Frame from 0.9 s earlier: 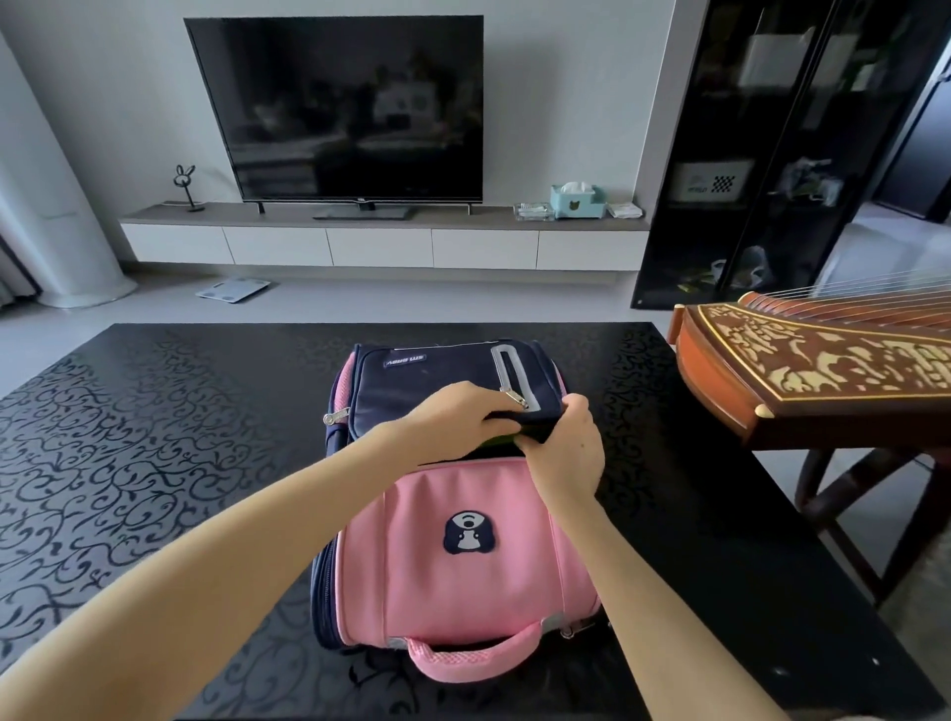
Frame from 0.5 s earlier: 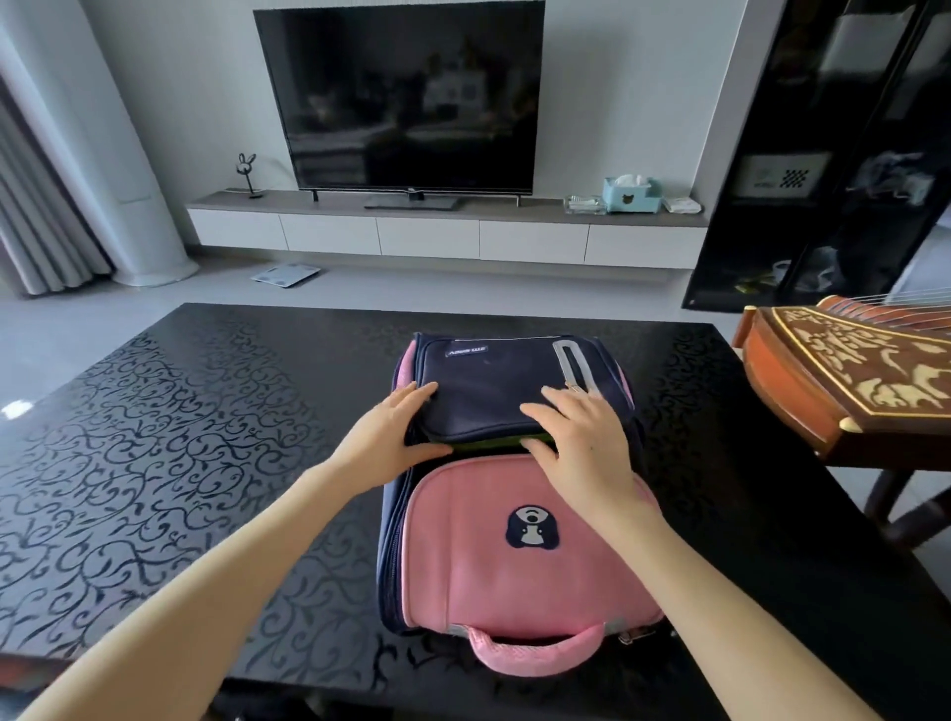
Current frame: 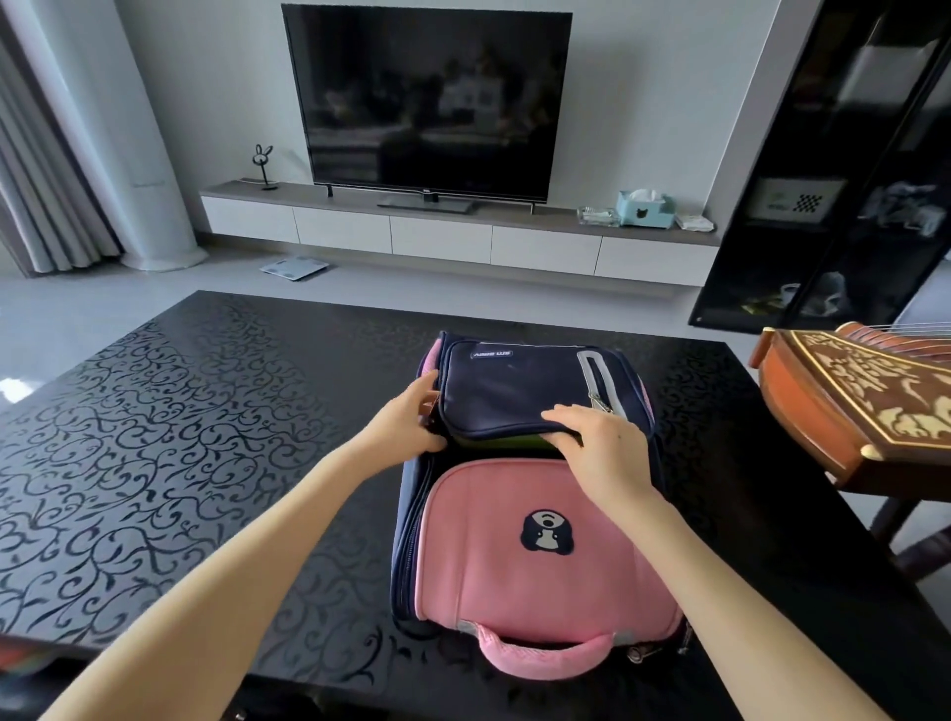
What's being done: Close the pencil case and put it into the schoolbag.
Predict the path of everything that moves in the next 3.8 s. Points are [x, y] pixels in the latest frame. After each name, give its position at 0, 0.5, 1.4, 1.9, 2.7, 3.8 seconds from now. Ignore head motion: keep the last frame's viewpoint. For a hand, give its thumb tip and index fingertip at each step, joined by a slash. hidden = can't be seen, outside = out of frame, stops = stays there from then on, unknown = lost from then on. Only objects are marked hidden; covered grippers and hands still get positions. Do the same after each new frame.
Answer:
pink and navy schoolbag: [535, 482] [531, 482] [541, 485] [547, 488] [548, 478] [708, 375]
left hand: [444, 440]/[437, 377] [413, 405]/[417, 414] [423, 434]/[440, 408] [420, 430]/[474, 409] [416, 439]/[470, 418] [675, 322]/[653, 336]
right hand: [547, 432]/[543, 410] [471, 453]/[486, 401] [464, 449]/[467, 455] [486, 484]/[484, 495] [661, 420]/[663, 434] [850, 404]/[828, 384]

